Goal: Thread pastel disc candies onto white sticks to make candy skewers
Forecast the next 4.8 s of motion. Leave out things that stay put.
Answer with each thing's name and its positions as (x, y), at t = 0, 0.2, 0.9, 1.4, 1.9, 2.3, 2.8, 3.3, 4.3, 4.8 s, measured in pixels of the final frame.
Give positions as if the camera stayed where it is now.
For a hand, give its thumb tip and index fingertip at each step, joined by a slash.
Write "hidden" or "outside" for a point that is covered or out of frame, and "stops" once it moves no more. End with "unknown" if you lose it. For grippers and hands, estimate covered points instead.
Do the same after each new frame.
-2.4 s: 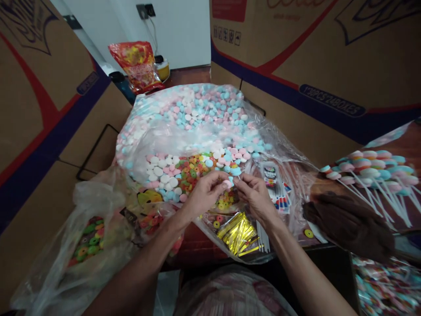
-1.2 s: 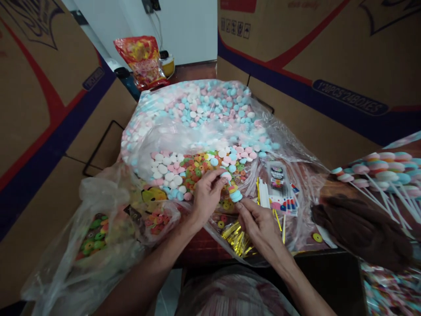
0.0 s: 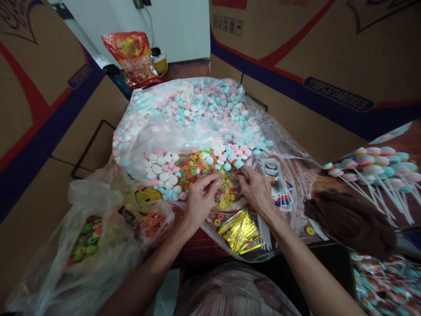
candy skewer with blue bottom disc: (239, 165) (236, 163) (237, 166) (242, 168) (238, 190) (237, 192) (234, 195) (238, 191) (256, 185) (257, 186)
pink and blue disc candy: hidden hidden hidden hidden (230, 181) (229, 182) (228, 185) (235, 184) (252, 178) (254, 179)
red gummy ring: hidden hidden (229, 178) (233, 179) (221, 175) (223, 175) (222, 179) (232, 181) (250, 175) (251, 175)
left hand: (220, 181)/(223, 176) (220, 182)/(224, 178) (231, 180)/(231, 172) (232, 180)/(232, 173) (224, 175)/(221, 169) (224, 176)/(221, 173) (226, 179)/(219, 175) (232, 179)/(225, 177) (227, 160)/(232, 159) (230, 174)/(238, 168)
right hand: (242, 175)/(238, 171) (241, 175)/(238, 173) (241, 175)/(239, 175) (240, 180)/(240, 186) (245, 202)/(239, 204) (247, 203)/(238, 202) (242, 205)/(236, 205) (242, 197)/(241, 207) (259, 192)/(259, 206) (260, 192)/(259, 205)

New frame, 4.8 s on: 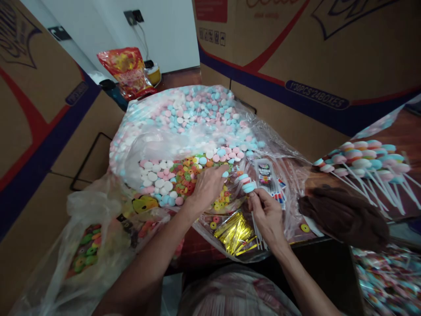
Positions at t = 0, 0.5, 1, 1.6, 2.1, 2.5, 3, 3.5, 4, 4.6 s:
candy skewer with blue bottom disc: (249, 187) (248, 187) (244, 188) (243, 188) (244, 188) (243, 189) (235, 193) (234, 194) (232, 195) (229, 191)
pink and blue disc candy: (245, 181) (245, 181) (241, 182) (240, 183) (240, 182) (240, 183) (231, 186) (230, 188) stops
red gummy ring: (243, 177) (242, 178) (238, 179) (238, 178) (238, 179) (238, 179) (229, 183) (228, 185) stops
left hand: (224, 177)/(230, 171) (223, 183)/(227, 177) (220, 179)/(226, 179) (225, 181)/(231, 179) (224, 174)/(229, 170) (226, 179)/(226, 172) (217, 173)/(218, 165) (215, 174)/(217, 165) (217, 177)/(222, 170) (219, 180)/(226, 173)
right hand: (252, 193)/(252, 206) (250, 194)/(252, 206) (248, 195)/(248, 206) (247, 195)/(247, 205) (248, 195)/(248, 207) (247, 195)/(247, 206) (241, 200)/(239, 206) (239, 201)/(237, 206) (237, 200)/(236, 209) (234, 196)/(238, 209)

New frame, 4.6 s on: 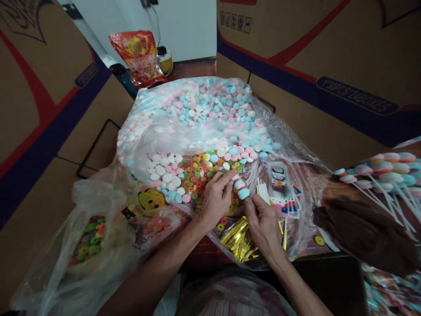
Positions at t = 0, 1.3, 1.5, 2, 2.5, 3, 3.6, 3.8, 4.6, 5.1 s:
candy skewer with blue bottom disc: (243, 193) outside outside outside outside outside outside outside hidden hidden
white lollipop stick: hidden hidden hidden hidden hidden (272, 198) (267, 196) (264, 200) (249, 210) (235, 210)
white and pink disc candy: hidden hidden hidden hidden hidden hidden (258, 181) (255, 182) (236, 192) (228, 198)
left hand: (232, 180)/(239, 173) (229, 175)/(229, 170) (229, 175)/(232, 171) (229, 176)/(233, 172) (224, 164)/(228, 164) (231, 159)/(234, 160) (263, 181)/(256, 176) (263, 183)/(254, 175) (238, 193)/(235, 186) (228, 203)/(231, 195)
right hand: (247, 199)/(250, 213) outside (383, 180)/(377, 176) (272, 213)/(266, 213) (269, 214)/(265, 212) (274, 207)/(268, 211) (277, 207)/(264, 205) (276, 212)/(261, 208) (258, 218)/(244, 217) (239, 215)/(235, 224)

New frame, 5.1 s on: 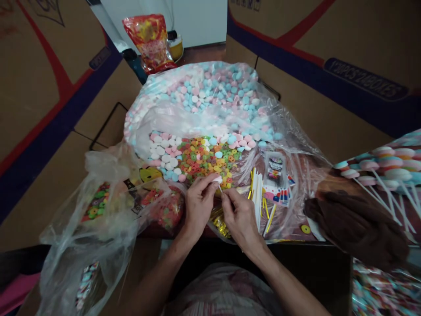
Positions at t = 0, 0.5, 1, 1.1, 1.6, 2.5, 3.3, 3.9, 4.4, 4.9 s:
white lollipop stick: (222, 191) (254, 192) (242, 199) (236, 200) (229, 200) (227, 201) (236, 189) (238, 185) (236, 191) (235, 192)
white and pink disc candy: (217, 180) (254, 185) (241, 192) (234, 192) (227, 193) (224, 195) (232, 181) (236, 175) (234, 181) (232, 182)
green gummy ring: hidden hidden (231, 171) (226, 175) (215, 178) (215, 180) (214, 187) (210, 191) hidden hidden
left hand: (217, 184)/(220, 177) (230, 183)/(237, 182) (231, 175)/(233, 172) (228, 176)/(230, 172) (218, 179)/(219, 177) (215, 181)/(215, 179) (216, 185)/(214, 182) (212, 192)/(212, 187) (183, 206)/(189, 207) (152, 200)/(156, 189)
right hand: (225, 195)/(220, 203) (253, 193)/(251, 201) (244, 201)/(240, 205) (238, 202)/(234, 204) (230, 202)/(226, 204) (230, 202)/(225, 206) (229, 192)/(231, 201) (224, 186)/(230, 188) (220, 193)/(225, 193) (222, 194)/(226, 198)

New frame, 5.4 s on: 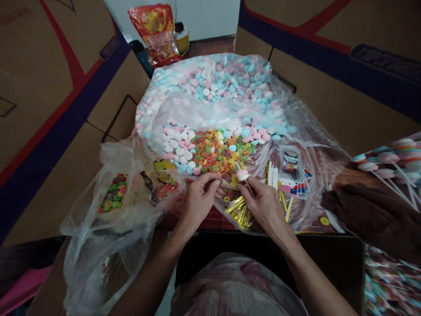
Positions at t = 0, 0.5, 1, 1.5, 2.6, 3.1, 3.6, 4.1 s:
white lollipop stick: (247, 183) (248, 181) (249, 180) (239, 194) (237, 189) (237, 185) (239, 184) (256, 177)
white and pink disc candy: (243, 175) (245, 171) (247, 169) (235, 187) (234, 182) (235, 179) (236, 178) (255, 168)
yellow gummy ring: hidden (231, 182) (233, 185) (222, 173) (231, 178) (232, 175) hidden hidden
pink and blue disc candy: hidden hidden hidden hidden hidden hidden (214, 171) (233, 183)
left hand: (223, 182)/(223, 179) (230, 182)/(231, 180) (235, 184)/(232, 183) (225, 172)/(221, 167) (229, 176)/(233, 172) (197, 177)/(203, 167) (213, 173)/(213, 170) (235, 184)/(233, 172)
right hand: (239, 186)/(238, 191) (235, 183)/(235, 186) (235, 180)/(237, 188) (241, 200)/(237, 204) (240, 194)/(237, 202) (238, 188)/(237, 197) (238, 186)/(236, 195) (250, 177)/(247, 183)

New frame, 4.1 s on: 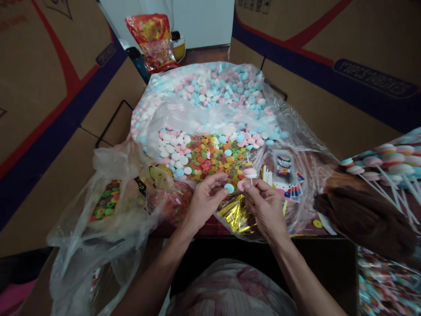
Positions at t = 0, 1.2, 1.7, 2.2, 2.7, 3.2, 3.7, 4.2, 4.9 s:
white lollipop stick: (251, 182) (244, 193) (235, 203) (234, 199) (240, 191) (246, 190) (238, 196) (236, 198) (235, 200)
white and pink disc candy: (250, 173) (241, 186) (232, 198) (231, 193) (238, 185) (244, 184) (235, 190) (233, 192) (232, 195)
yellow gummy ring: hidden (239, 181) (226, 189) (227, 187) (236, 181) (242, 179) (232, 185) (229, 186) (228, 189)
pink and blue disc candy: (229, 188) (221, 178) (218, 177) (224, 180) (233, 176) (241, 174) (229, 179) (227, 181) (225, 184)
left hand: (231, 189)/(229, 177) (226, 181)/(223, 170) (219, 179)/(218, 169) (220, 183)/(226, 173) (222, 178)/(229, 167) (228, 178)/(236, 175) (221, 170)/(220, 164) (219, 172)/(217, 170) (214, 170)/(210, 169)
right hand: (245, 182)/(243, 187) (243, 194)/(242, 206) (237, 207)/(235, 215) (233, 201)/(236, 215) (239, 190)/(239, 201) (245, 191)/(244, 203) (238, 198)/(233, 203) (236, 198)/(232, 205) (235, 202)/(232, 209)

